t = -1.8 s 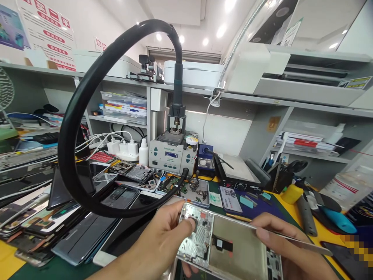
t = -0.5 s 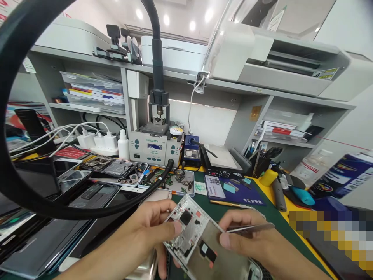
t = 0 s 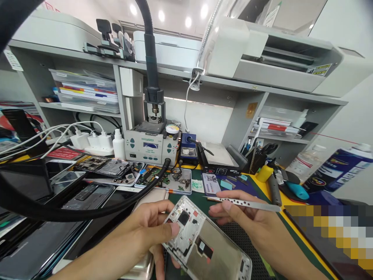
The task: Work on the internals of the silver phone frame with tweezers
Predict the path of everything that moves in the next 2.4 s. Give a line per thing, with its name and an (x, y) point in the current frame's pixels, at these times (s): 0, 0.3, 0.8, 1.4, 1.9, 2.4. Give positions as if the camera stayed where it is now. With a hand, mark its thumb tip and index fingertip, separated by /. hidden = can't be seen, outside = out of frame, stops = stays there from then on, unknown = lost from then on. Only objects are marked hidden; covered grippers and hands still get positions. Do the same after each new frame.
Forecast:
silver phone frame: (206, 246) (204, 240) (247, 201) (245, 214) (211, 233) (219, 236)
metal tweezers: (244, 204) (234, 219) (219, 201) (232, 200) (238, 214) (236, 205)
left hand: (191, 225)/(192, 225) (188, 216)/(189, 218) (175, 194)/(184, 208) (179, 208)/(185, 213) (170, 222)/(178, 194) (168, 260)/(190, 206)
right hand: (224, 199)/(216, 197) (213, 216)/(210, 214) (235, 199)/(225, 200) (232, 200)/(221, 197) (219, 210)/(210, 206) (219, 209)/(219, 207)

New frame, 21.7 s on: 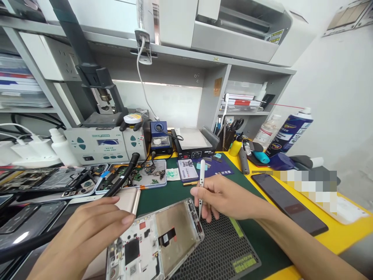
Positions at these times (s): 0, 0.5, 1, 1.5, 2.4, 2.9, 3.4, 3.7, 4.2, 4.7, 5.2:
silver phone frame: hidden hidden (160, 239) (167, 237) (173, 243) (171, 244) (171, 243) (170, 246) (166, 247) (165, 240) (168, 239)
metal tweezers: (201, 189) (201, 188) (205, 185) (209, 181) hidden hidden outside (160, 247) (161, 233) (193, 219) (196, 197)
right hand: (188, 190)/(199, 210) (190, 186)/(199, 206) (192, 178)/(201, 200) (198, 173)/(202, 191) unknown

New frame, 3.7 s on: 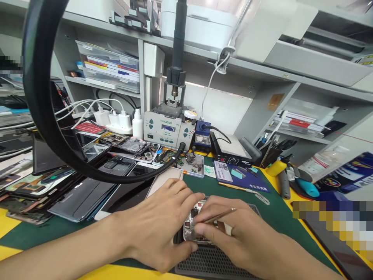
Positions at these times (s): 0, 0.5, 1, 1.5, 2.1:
silver phone frame: (217, 223) (213, 223) (213, 217) (219, 217) (225, 199)
metal tweezers: (214, 219) (215, 209) (254, 207) (247, 194) (263, 192)
left hand: (193, 246)/(207, 208) (192, 248)/(207, 200) (185, 239)/(206, 196) (187, 220)/(210, 192) (222, 180)/(220, 185)
right hand: (198, 229)/(202, 242) (202, 214)/(197, 225) (233, 198)/(223, 198) (220, 192)/(217, 192) (234, 178)/(231, 175)

